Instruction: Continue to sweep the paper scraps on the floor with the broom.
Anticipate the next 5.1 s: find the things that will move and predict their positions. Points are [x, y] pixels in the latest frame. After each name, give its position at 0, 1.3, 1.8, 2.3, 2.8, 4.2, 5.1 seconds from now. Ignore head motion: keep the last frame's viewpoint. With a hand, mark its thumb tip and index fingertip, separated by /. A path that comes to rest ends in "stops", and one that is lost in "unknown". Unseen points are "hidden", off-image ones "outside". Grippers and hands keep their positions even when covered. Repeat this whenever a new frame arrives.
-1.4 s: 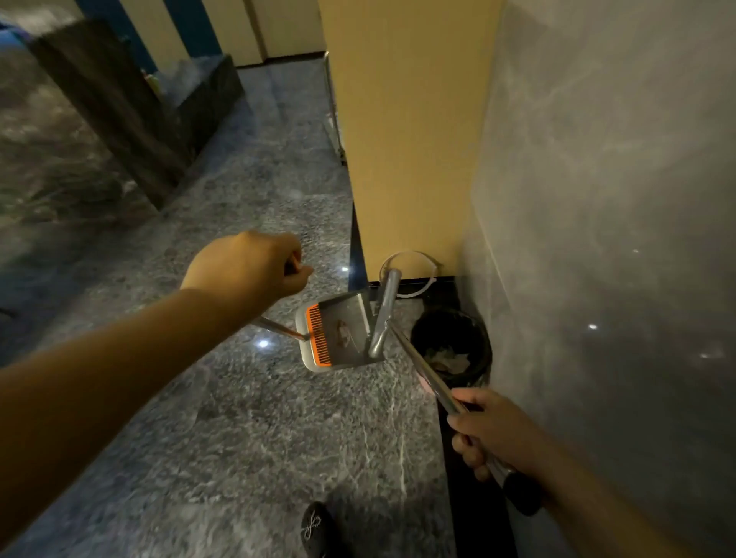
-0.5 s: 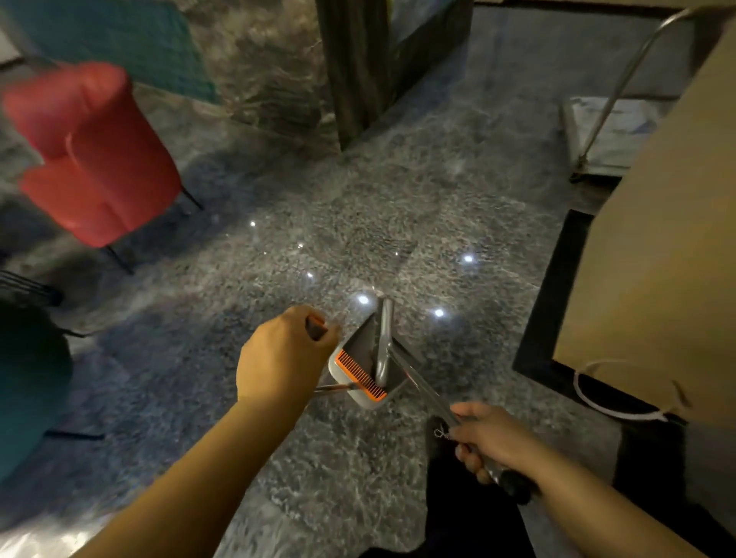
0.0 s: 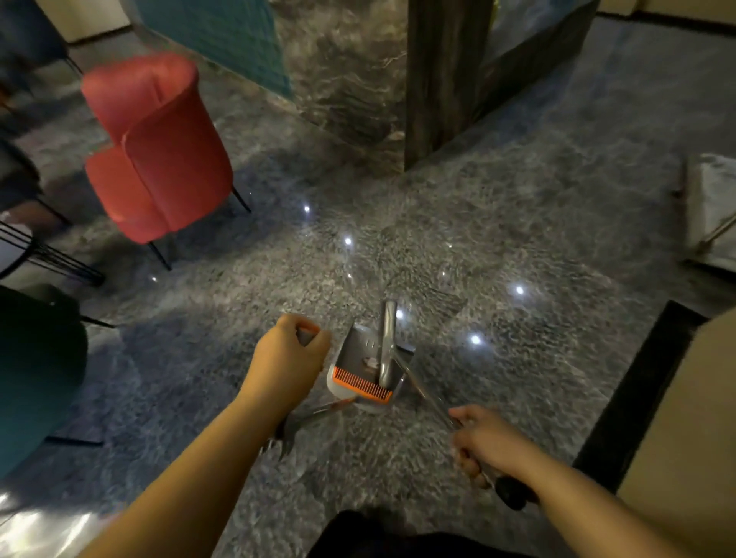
gray broom with metal handle: [406, 370] [337, 99] [293, 64] [271, 36] [240, 18] outside outside
gray dustpan with orange comb: [366, 368] [317, 69] [273, 34] [255, 15] outside outside outside
left hand: [323, 326]/[318, 334] [301, 66]/[300, 67] [262, 33]/[262, 33] [242, 12]/[241, 12] outside outside outside
right hand: [457, 439]/[447, 417] [358, 110]/[352, 108] [311, 73]/[307, 71] [287, 43]/[283, 39] [256, 22]/[254, 25] outside outside

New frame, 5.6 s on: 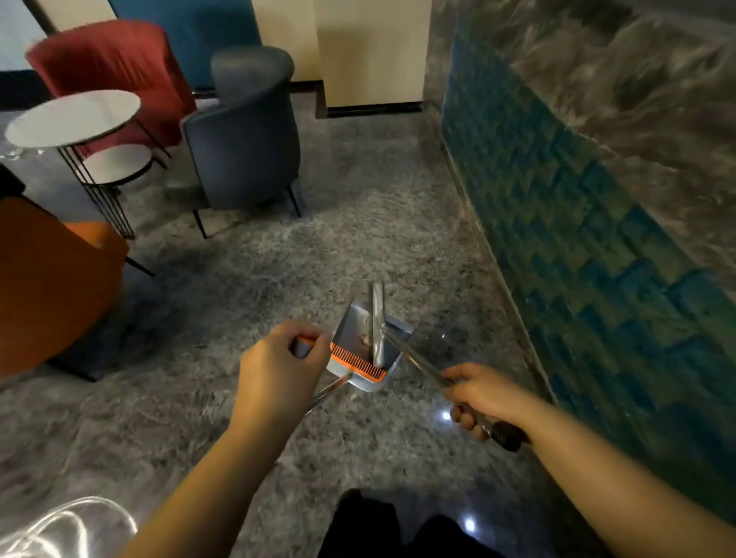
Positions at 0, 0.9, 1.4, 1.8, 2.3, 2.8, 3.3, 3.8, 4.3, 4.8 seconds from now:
gray broom with metal handle: [401, 346] [370, 127] [363, 73] [364, 44] [342, 27] [304, 16] [272, 9] [236, 5] [212, 1] [195, 3]
gray dustpan with orange comb: [365, 350] [350, 95] [347, 43] [352, 23] [332, 3] outside outside outside outside outside
left hand: [324, 333]/[325, 342] [331, 89]/[331, 89] [334, 37]/[334, 37] [340, 18]/[340, 18] outside/[321, 1] outside outside outside outside outside
right hand: [448, 393]/[438, 382] [393, 139]/[389, 138] [380, 82]/[379, 81] [381, 54]/[377, 48] [358, 29]/[356, 33] [320, 17]/[318, 21] [287, 7]/[285, 12] [251, 2]/[249, 7] outside/[225, 3] outside/[206, 4]

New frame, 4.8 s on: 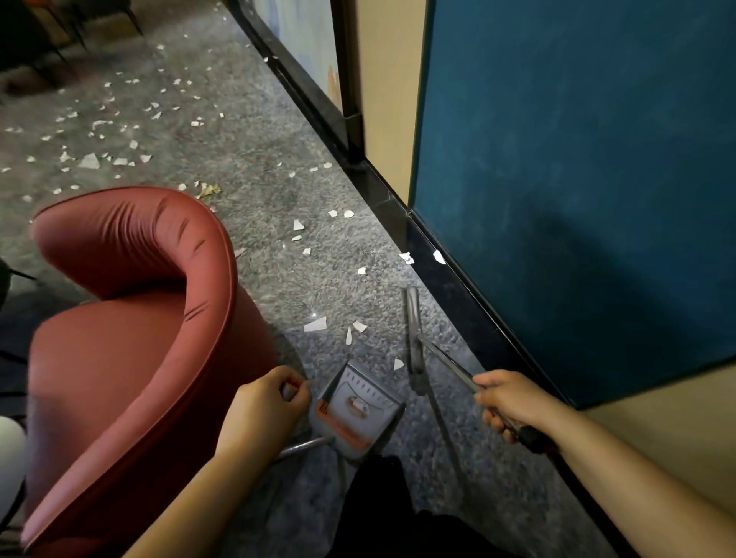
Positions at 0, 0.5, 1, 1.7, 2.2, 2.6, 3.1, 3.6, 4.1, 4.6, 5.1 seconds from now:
gray broom with metal handle: [434, 350] [428, 293] [426, 281] [408, 305] [390, 294] [384, 252] [341, 235] [341, 259] [353, 296] [374, 238] [403, 178]
gray dustpan with orange comb: [353, 412] [365, 330] [380, 305] [375, 307] [365, 320] [345, 301] [326, 268] [320, 268] [325, 287] [343, 257] [353, 191]
left hand: [309, 382]/[303, 390] [344, 300]/[337, 306] [348, 287]/[339, 295] [347, 287]/[339, 294] [336, 298]/[329, 304] [302, 286]/[299, 294] [291, 256]/[288, 265] [286, 261]/[284, 266] [284, 266]/[283, 276] [293, 242]/[294, 247] [316, 170]/[313, 176]
right hand: [477, 394]/[473, 375] [466, 321]/[461, 313] [467, 298]/[461, 301] [449, 326]/[449, 330] [444, 312]/[436, 308] [427, 270]/[421, 273] [378, 232]/[373, 234] [388, 255]/[380, 255] [400, 286]/[392, 289] [416, 242]/[411, 240] [433, 188]/[434, 195]

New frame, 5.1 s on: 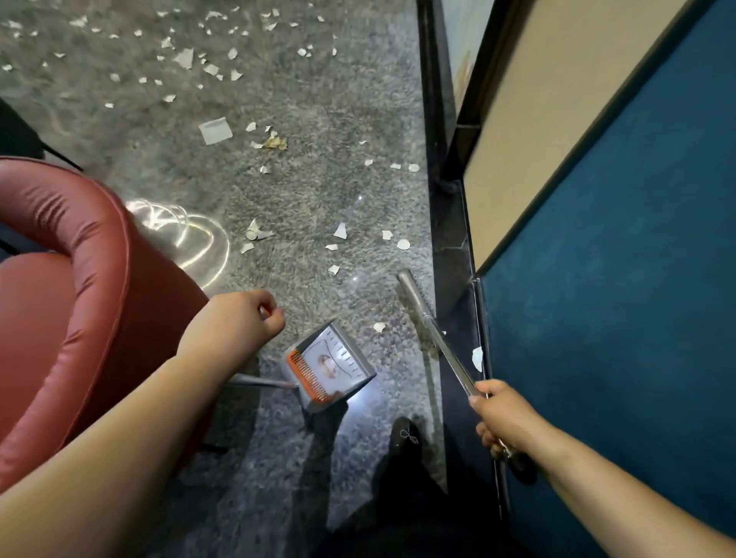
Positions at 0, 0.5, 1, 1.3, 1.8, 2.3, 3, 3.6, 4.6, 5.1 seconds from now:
gray broom with metal handle: [440, 342] [485, 325] [429, 328] [418, 309] [477, 336] [476, 327] [424, 301] [428, 325] [336, 319] [363, 252]
gray dustpan with orange comb: [327, 367] [360, 320] [353, 316] [345, 314] [344, 309] [346, 306] [339, 309] [332, 316] [295, 320] [267, 263]
white paper scrap: [439, 339] [439, 339] [403, 321] [365, 308] [365, 308] [365, 308] [365, 308] [365, 308] hidden hidden
white paper scrap: [477, 359] [477, 359] [477, 359] [477, 359] hidden hidden hidden [408, 343] hidden hidden
left hand: [283, 308]/[276, 311] [314, 256]/[307, 262] [303, 256]/[295, 264] [302, 257]/[296, 264] [305, 252]/[298, 261] [305, 248]/[296, 256] [304, 255]/[299, 263] [298, 264]/[292, 269] [263, 259]/[258, 265] [204, 219]/[203, 226]
right hand: [475, 398]/[472, 403] [493, 383]/[492, 378] [445, 376]/[442, 370] [436, 373]/[434, 362] [486, 397]/[482, 388] [486, 373]/[492, 365] [464, 360]/[461, 351] [458, 367]/[447, 368] [388, 353]/[379, 348] [402, 289]/[401, 284]

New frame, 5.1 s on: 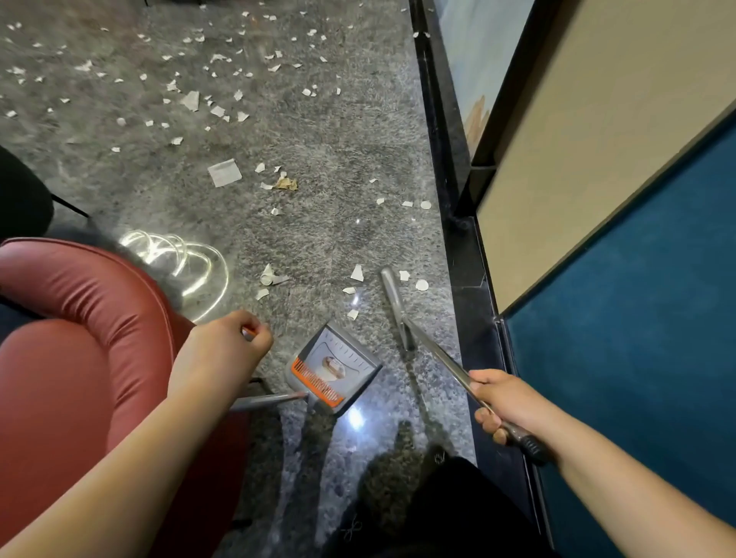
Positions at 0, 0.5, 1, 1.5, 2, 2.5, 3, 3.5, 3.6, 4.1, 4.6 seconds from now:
gray broom with metal handle: [422, 337] [466, 248] [428, 227] [375, 233] [326, 267] [317, 229] [264, 176] [245, 168] [244, 177] [225, 190] [226, 143]
gray dustpan with orange comb: [332, 368] [340, 268] [339, 236] [315, 237] [294, 251] [262, 257] [209, 223] [193, 187] [192, 184] [188, 177] [186, 132]
round white paper scrap: [422, 284] [422, 284] [419, 283] [379, 296] hidden hidden hidden hidden hidden hidden hidden
left hand: [264, 324]/[263, 332] [298, 220]/[295, 226] [289, 204]/[286, 210] [268, 209]/[266, 215] [260, 212]/[259, 219] [194, 225]/[194, 235] [162, 191]/[161, 202] [143, 167]/[142, 178] [144, 164]/[142, 175] [140, 158]/[138, 168] [150, 125]/[146, 127]
right hand: [472, 383]/[465, 372] [496, 267]/[491, 267] [451, 244]/[444, 248] [404, 245]/[396, 248] [375, 267]/[366, 271] [363, 234]/[356, 235] [301, 173]/[296, 176] [283, 175]/[277, 172] [281, 183]/[275, 183] [262, 173]/[256, 182] [263, 138]/[260, 146]

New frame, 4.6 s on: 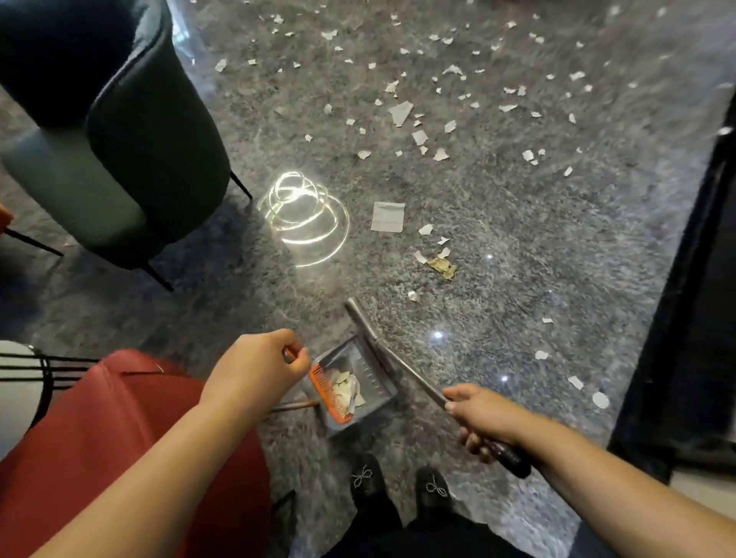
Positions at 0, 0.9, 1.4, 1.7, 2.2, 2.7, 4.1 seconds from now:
gray broom with metal handle: [398, 360] [730, 394] outside [708, 353] [594, 268] [488, 222] [466, 132]
gray dustpan with orange comb: [348, 385] [663, 338] [688, 317] [662, 294] [589, 247] [488, 209] [436, 109]
crumpled yellow paper scrap: [442, 267] [442, 267] [442, 267] [442, 267] [442, 267] [405, 249] [436, 155]
square white tissue: [388, 216] [388, 216] [388, 216] [388, 216] [388, 216] [388, 216] [443, 76]
left hand: [309, 346]/[301, 358] [647, 280]/[636, 286] [660, 260]/[654, 264] [628, 246]/[623, 251] [543, 212]/[537, 216] [432, 189]/[431, 193] [398, 110]/[399, 114]
right hand: [452, 403]/[441, 389] outside outside [720, 396]/[731, 385] [600, 298]/[598, 295] [515, 249]/[502, 246] [504, 122]/[490, 130]

